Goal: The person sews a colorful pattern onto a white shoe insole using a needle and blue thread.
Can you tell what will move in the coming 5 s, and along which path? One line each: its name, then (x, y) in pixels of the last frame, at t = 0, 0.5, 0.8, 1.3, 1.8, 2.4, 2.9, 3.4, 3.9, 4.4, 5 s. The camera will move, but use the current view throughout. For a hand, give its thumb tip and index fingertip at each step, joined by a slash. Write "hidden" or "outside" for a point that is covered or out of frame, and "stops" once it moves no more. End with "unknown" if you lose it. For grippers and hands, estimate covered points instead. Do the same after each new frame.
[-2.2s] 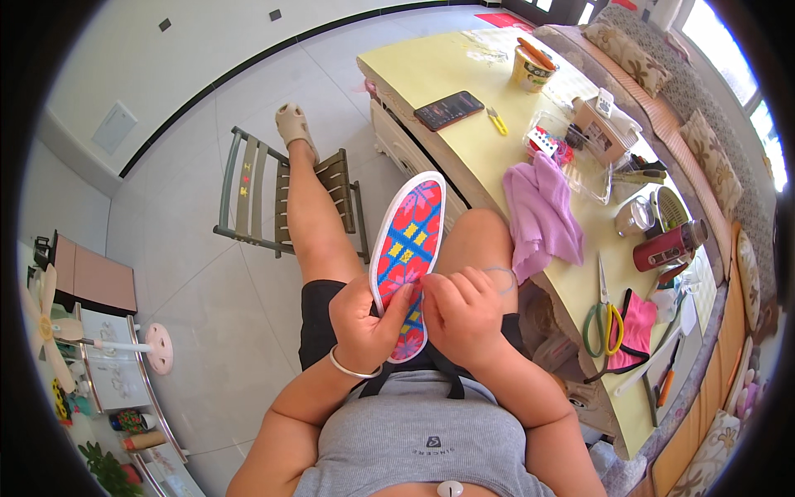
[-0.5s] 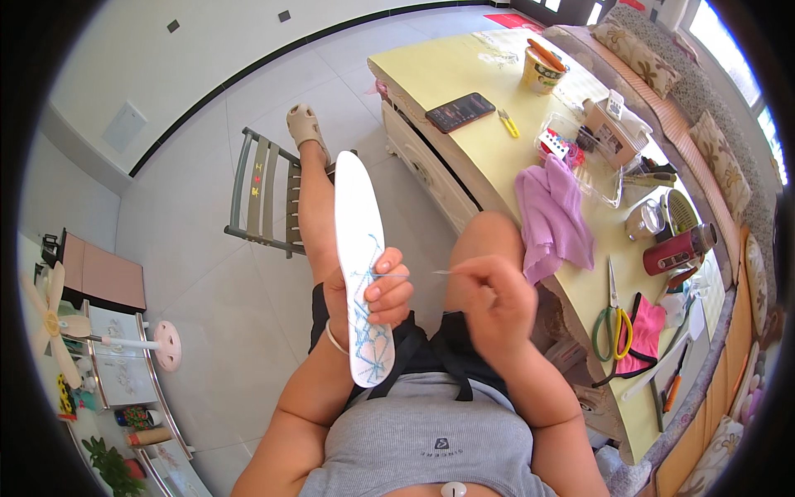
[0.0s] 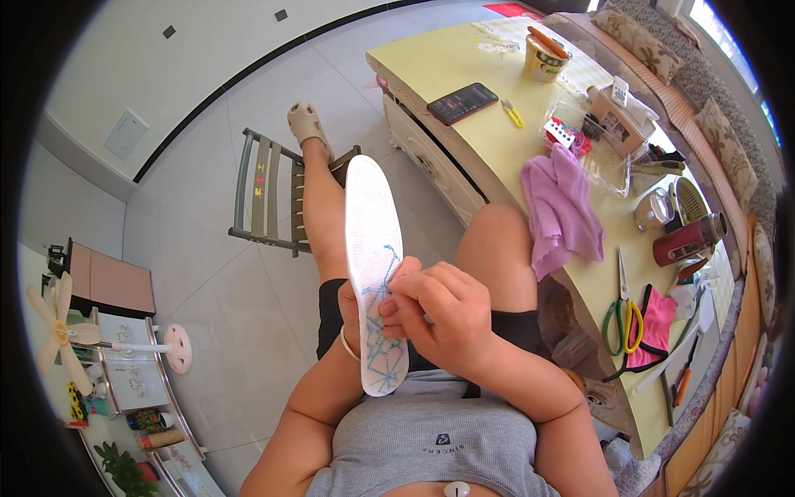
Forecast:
embroidered shoe insole: (376, 276) (384, 272) (409, 266) (412, 259) (256, 220) (400, 260) (401, 262) (406, 263) (415, 263) (404, 267) (289, 227)
needle with blue thread: (386, 287) (397, 288) (433, 286) (436, 264) (705, 286) (427, 277) (428, 277) (432, 278) (426, 283) (450, 271) (609, 242)
left hand: (362, 266)/(389, 285) (379, 266)/(394, 279) (403, 278)/(411, 253) (408, 269)/(402, 255) (266, 219)/(258, 220) (407, 278)/(399, 264) (410, 280)/(402, 266) (413, 282)/(406, 268) (421, 289)/(411, 273) (410, 286)/(406, 259) (286, 238)/(289, 221)
right hand: (401, 296)/(404, 288) (415, 291)/(416, 282) (434, 282)/(431, 279) (446, 293)/(448, 282) (711, 285)/(710, 286) (446, 289)/(443, 279) (444, 290)/(443, 280) (445, 292)/(447, 282) (438, 290)/(439, 282) (459, 277)/(458, 268) (642, 240)/(643, 235)

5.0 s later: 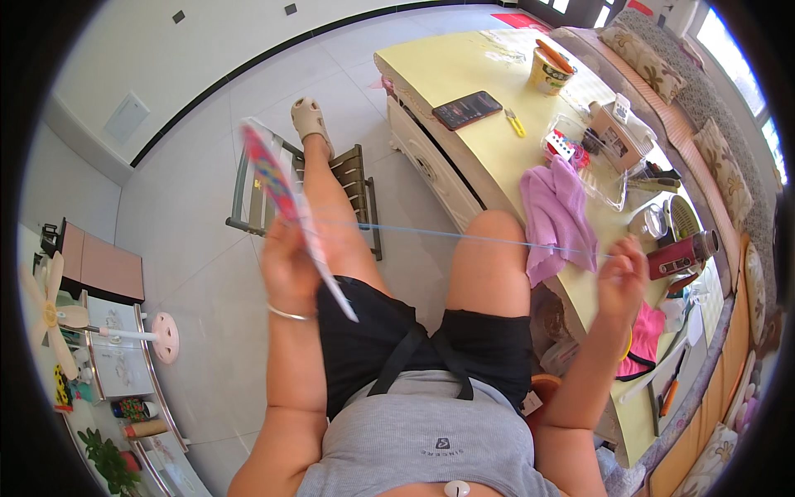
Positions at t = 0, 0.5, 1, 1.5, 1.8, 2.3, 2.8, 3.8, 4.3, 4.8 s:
embroidered shoe insole: (296, 217) (367, 259) (386, 272) (409, 266) (426, 271) (440, 278) (425, 266) (373, 234) (390, 243) (410, 253)
needle with blue thread: (605, 255) (492, 260) (399, 285) (424, 286) (451, 291) (449, 295) (432, 277) (522, 258) (427, 265) (428, 268)
left hand: (291, 228)/(296, 212) (351, 253)/(381, 254) (376, 269)/(402, 278) (398, 273)/(418, 265) (421, 283)/(427, 257) (436, 293)/(434, 266) (429, 281)/(425, 260) (378, 246)/(371, 240) unknown
right hand: (637, 254)/(638, 250) (506, 266)/(505, 257) (412, 291)/(414, 286) (435, 284)/(434, 278) (454, 288)/(450, 285) (460, 292)/(451, 283) (466, 278)/(469, 259) (553, 261)/(555, 249) (441, 280)/(440, 267) (438, 285)/(439, 272)

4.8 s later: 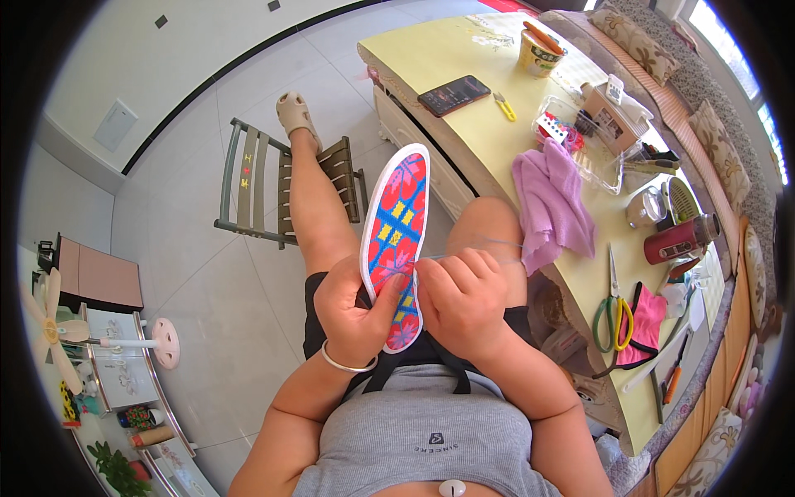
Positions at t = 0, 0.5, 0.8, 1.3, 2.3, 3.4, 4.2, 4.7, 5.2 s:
embroidered shoe insole: (394, 248) (400, 249) (414, 267) (277, 214) (374, 268) (415, 259) (271, 211) (377, 241) (386, 248)
needle with blue thread: (414, 263) (411, 269) (448, 292) (599, 234) (384, 278) (432, 280) (663, 243) (423, 256) (411, 263)
left hand: (401, 275)/(391, 261) (400, 271)/(391, 258) (407, 285)/(407, 257) (273, 230)/(283, 214) (364, 255)/(389, 279) (407, 277)/(408, 248) (276, 217)/(269, 222) (384, 256)/(376, 237) (393, 266)/(385, 248)
right hand: (425, 280)/(424, 266) (428, 270)/(430, 265) (438, 274)/(431, 271) (637, 235)/(635, 230) (398, 287)/(401, 280) (433, 271)/(430, 265) (697, 264)/(701, 250) (445, 266)/(444, 259) (426, 272)/(425, 264)

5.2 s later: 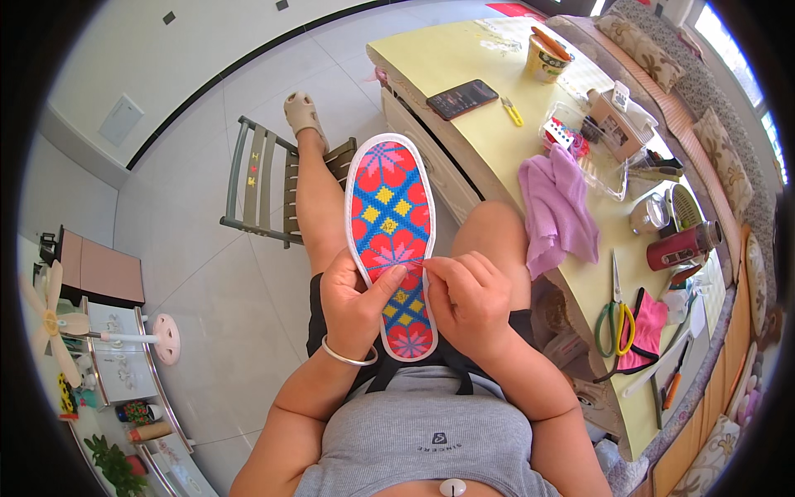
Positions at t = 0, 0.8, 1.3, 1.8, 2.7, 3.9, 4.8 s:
embroidered shoe insole: (395, 248) (398, 252) (399, 259) (413, 270) (409, 259) (426, 256) (249, 226)
needle with blue thread: (419, 263) (424, 267) (438, 272) (434, 260) (433, 272) (437, 277) (611, 248)
left hand: (402, 266)/(393, 249) (406, 271)/(400, 253) (407, 272)/(401, 254) (417, 278)/(418, 258) (415, 275)/(408, 257) (421, 283)/(412, 274) (242, 226)/(246, 217)
right hand: (433, 273)/(433, 265) (436, 281)/(438, 270) (445, 278)/(450, 269) (440, 265)/(447, 261) (443, 281)/(446, 273) (440, 285)/(446, 279) (643, 245)/(644, 239)

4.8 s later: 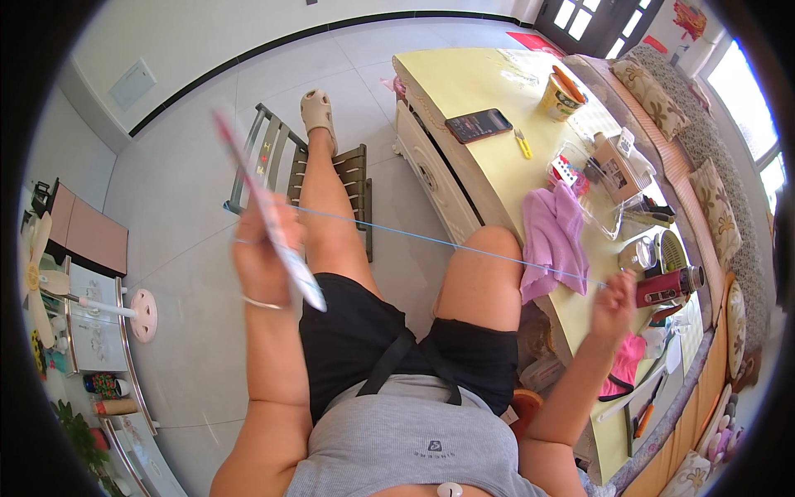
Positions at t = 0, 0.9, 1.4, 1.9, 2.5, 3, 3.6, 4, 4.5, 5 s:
embroidered shoe insole: (267, 214) (396, 272) (429, 270) (433, 268) (301, 200) (421, 251) (454, 322) (452, 321) (467, 341) (471, 372)
needle with blue thread: (600, 283) (410, 286) (443, 285) (439, 279) (662, 309) (483, 284) (470, 301) (493, 294) (511, 299) (481, 338)
left hand: (260, 213)/(266, 204) (394, 272)/(409, 285) (414, 277)/(427, 270) (428, 286)/(429, 264) (301, 209)/(292, 213) (411, 277)/(411, 262) (443, 327)/(452, 319) (440, 321)/(448, 312) (452, 347)/(466, 337) (474, 344)/(475, 335)
right hand: (631, 283)/(632, 278) (422, 293)/(425, 287) (444, 287)/(443, 283) (462, 279)/(466, 265) (681, 322)/(684, 314) (500, 285)/(498, 278) (478, 303)/(477, 295) (500, 297)/(504, 295) (517, 298)/(518, 304) (489, 336)/(485, 338)

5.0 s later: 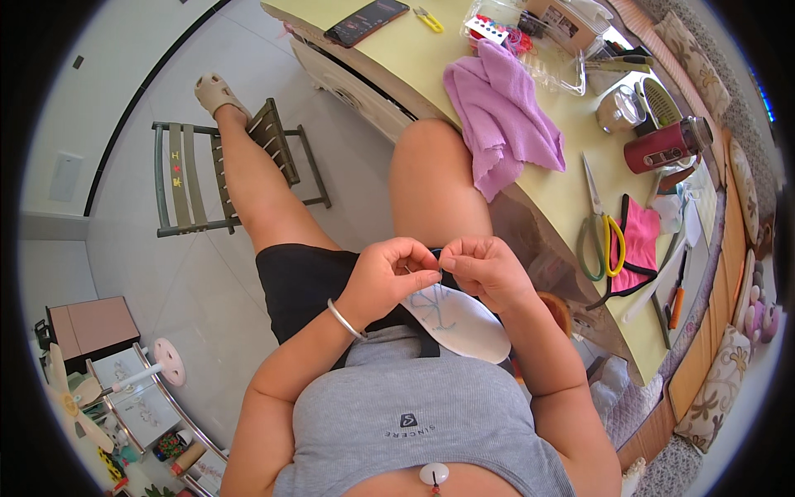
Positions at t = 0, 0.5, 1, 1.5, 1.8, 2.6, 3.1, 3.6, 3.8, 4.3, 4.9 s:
right hand: (447, 260)/(445, 263) (453, 257)/(448, 258) (447, 268)/(449, 271) (443, 267)/(441, 261) (442, 265)/(440, 263) (443, 267)/(441, 261) (444, 269)/(444, 266) stops

